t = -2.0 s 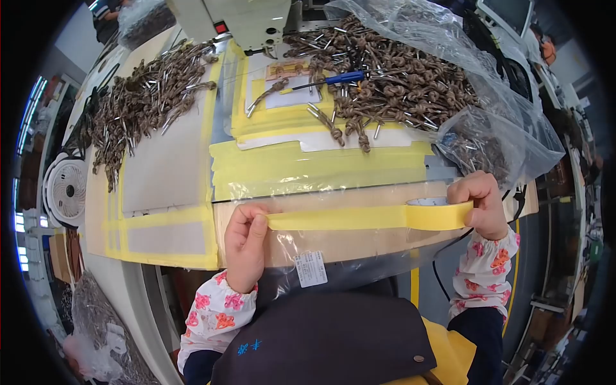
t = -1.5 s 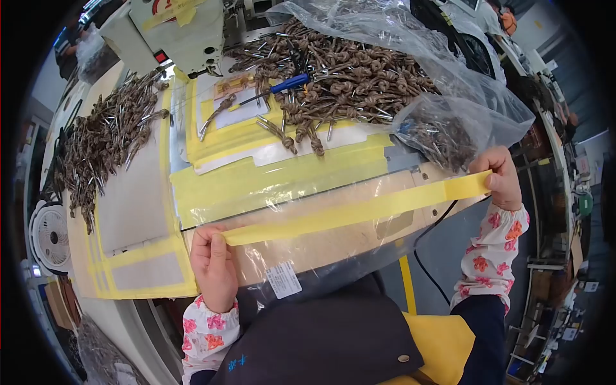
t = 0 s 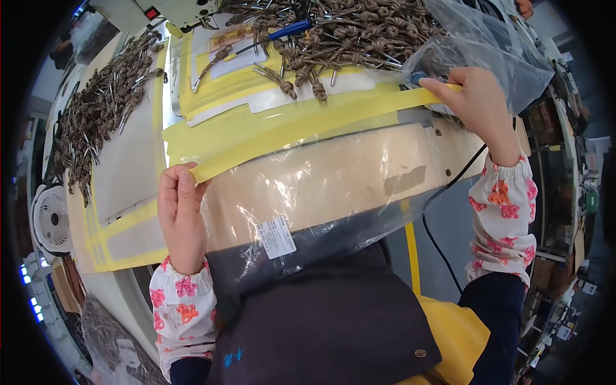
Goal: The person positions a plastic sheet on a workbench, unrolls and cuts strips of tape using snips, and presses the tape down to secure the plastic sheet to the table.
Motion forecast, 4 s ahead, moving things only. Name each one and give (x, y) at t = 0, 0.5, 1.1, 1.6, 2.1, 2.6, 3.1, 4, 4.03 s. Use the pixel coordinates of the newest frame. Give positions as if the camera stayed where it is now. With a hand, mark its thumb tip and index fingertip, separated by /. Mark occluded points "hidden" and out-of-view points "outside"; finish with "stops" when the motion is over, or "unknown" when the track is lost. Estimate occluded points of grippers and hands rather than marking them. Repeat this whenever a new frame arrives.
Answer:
yellow tape roll: (443, 99) (461, 112) (465, 129) (438, 90) (453, 82) (279, 49) (209, 104) (191, 116) (191, 116)
left hand: (181, 175)/(192, 170) (175, 173)/(186, 167) (113, 195)/(121, 189) (75, 231)/(82, 225) (77, 223)/(83, 220) (67, 259)/(69, 255) (76, 257)/(80, 254) (83, 271)/(86, 269) (83, 270)/(87, 269)
right hand: (426, 82)/(454, 93) (448, 88)/(475, 112) (451, 137)/(466, 135) (429, 100)/(415, 87) (396, 78)/(384, 68) (273, 103)/(257, 88) (227, 76)/(228, 62) outside outside

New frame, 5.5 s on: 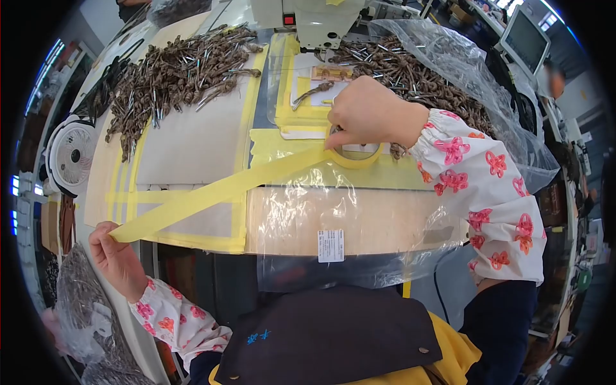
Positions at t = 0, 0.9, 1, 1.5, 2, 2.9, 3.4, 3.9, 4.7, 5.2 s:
yellow tape roll: (354, 150) (453, 133) (530, 143) (521, 208) (525, 218) stops
long yellow tape strip: hidden (193, 191) (187, 227) (202, 282) (356, 275) (400, 177) (400, 203) (398, 200) (403, 193) (402, 180)
left hand: (103, 237)/(108, 231) (82, 230)/(82, 216) (81, 233)/(88, 229) (63, 246)/(74, 250) (248, 63)/(252, 61) (293, 164)/(296, 167) (295, 209)/(293, 208) (282, 206)/(283, 206) (304, 209)/(301, 208) (308, 172)/(305, 172)
right hand: (335, 144)/(353, 122) (417, 149)/(441, 152) (503, 155)/(515, 164) (523, 203)/(524, 207) (419, 301)/(426, 166) (470, 188)/(462, 189) (468, 196)/(462, 193) (468, 190)/(463, 192) (469, 180)/(463, 181) (465, 178)/(458, 186)

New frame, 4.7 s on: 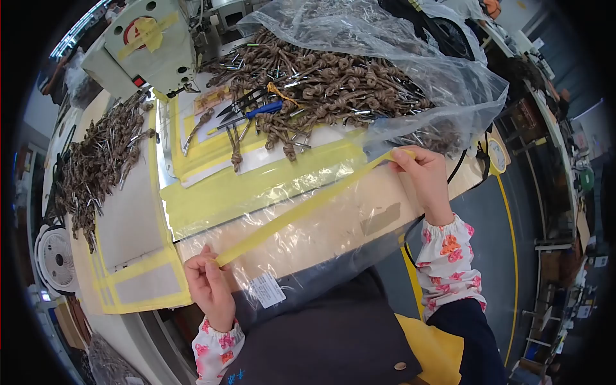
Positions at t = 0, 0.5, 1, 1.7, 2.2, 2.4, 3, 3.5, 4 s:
long yellow tape strip: (303, 208) (297, 191) (295, 180) (298, 181) (299, 188) (304, 183) (299, 173) (294, 176) (300, 179)
left hand: (211, 261)/(210, 260) (193, 232)/(196, 229) (198, 210)/(201, 214) (207, 212)/(208, 216) (199, 220)/(200, 223) (205, 215)/(205, 217) (212, 208)/(211, 212) (211, 209)/(212, 215) (216, 211)/(212, 214)
right hand: (394, 152)/(389, 155) (391, 150)/(388, 160) (385, 143)/(387, 158) (392, 147)/(387, 147) (397, 159)/(395, 159) (396, 154)/(394, 155) (397, 142)/(395, 147) (393, 147)/(397, 148) (389, 149)/(397, 146)

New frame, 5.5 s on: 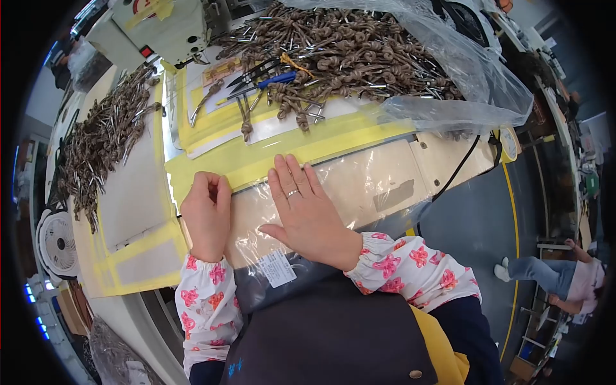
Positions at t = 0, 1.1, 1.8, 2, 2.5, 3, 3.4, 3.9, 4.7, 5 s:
yellow tape roll: (509, 143) (509, 143) (509, 143) (509, 143) (509, 143) (509, 143) (509, 143) (532, 130) (293, 227) (288, 226)
long yellow tape strip: (308, 154) (326, 142) stops
left hand: (223, 180)/(218, 184) (217, 195)/(205, 186) (247, 239)/(224, 201) (269, 226)/(245, 180) (263, 228)/(243, 184) (280, 256)/(257, 202) (267, 260)/(291, 229) (284, 270)/(278, 224) (274, 264)/(266, 253) (261, 251)/(249, 244)
right hand: (267, 227)/(279, 171) (353, 177)/(369, 137) (376, 171)/(388, 132) (324, 183)/(337, 139) (400, 164)/(412, 133) (353, 201)/(350, 166) (527, 130)/(528, 127) (526, 143)/(528, 137) (317, 282)/(304, 267) (307, 279)/(293, 262)

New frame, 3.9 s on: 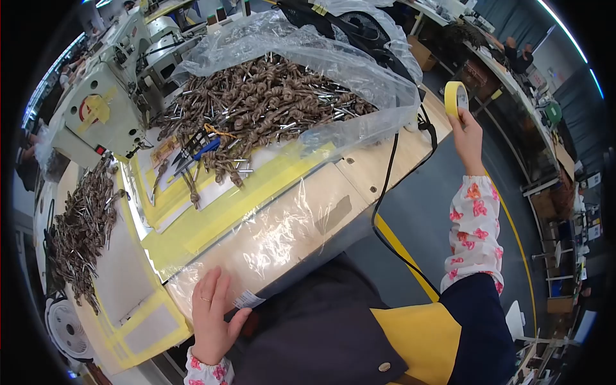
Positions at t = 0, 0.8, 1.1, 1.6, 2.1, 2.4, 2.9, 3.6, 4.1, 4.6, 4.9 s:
yellow tape roll: (456, 100) (217, 284) (218, 283) (220, 273) (223, 267) (215, 277) (260, 237) (246, 226) stops
black thread snips: (191, 148) (191, 148) (191, 148) (191, 148) (191, 148) (191, 148) (191, 148) (191, 148) (182, 143) (157, 128) (236, 243)
left hand: (248, 312)/(227, 276) (222, 308)/(205, 299) (214, 300)/(199, 296) (211, 295)/(202, 290) (213, 292)/(193, 281) (197, 292)/(191, 290) (168, 321)/(168, 319) stops
right hand: (451, 117)/(452, 110) (255, 315)/(236, 305) (252, 314)/(234, 303) (248, 305)/(232, 294) (239, 299)/(231, 287) (235, 311)/(226, 294) (269, 272)/(282, 256) (179, 200)/(182, 183) (189, 141)/(185, 139) (167, 128)/(171, 122) (246, 249)/(231, 231)

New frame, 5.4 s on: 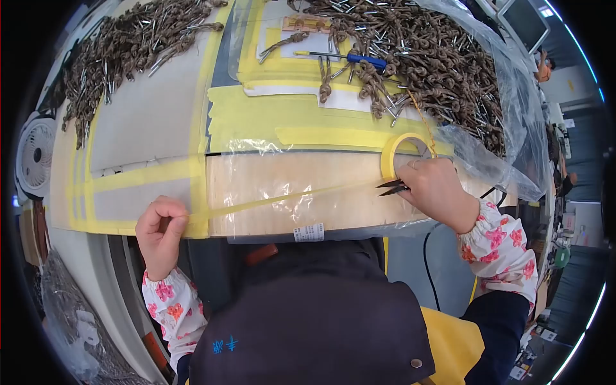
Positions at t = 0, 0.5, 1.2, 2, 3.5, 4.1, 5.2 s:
yellow tape roll: (407, 157) (407, 157) (415, 167) (438, 40) hidden (434, 54) (434, 54)
short yellow tape strip: hidden hidden (265, 219) (274, 223) (266, 282) (228, 275) (291, 174)
left hand: (183, 215)/(179, 215) (194, 230)/(189, 227) (174, 231)/(172, 228) (184, 224)/(180, 219) (189, 353)/(177, 342) (119, 293)/(101, 274) (199, 177)/(192, 176)
right hand: (397, 192)/(408, 178) (395, 193)/(409, 176) (399, 193)/(412, 173) (402, 65)/(413, 47) (314, 241)/(291, 220) (303, 313)/(271, 248) (390, 207)/(388, 175)

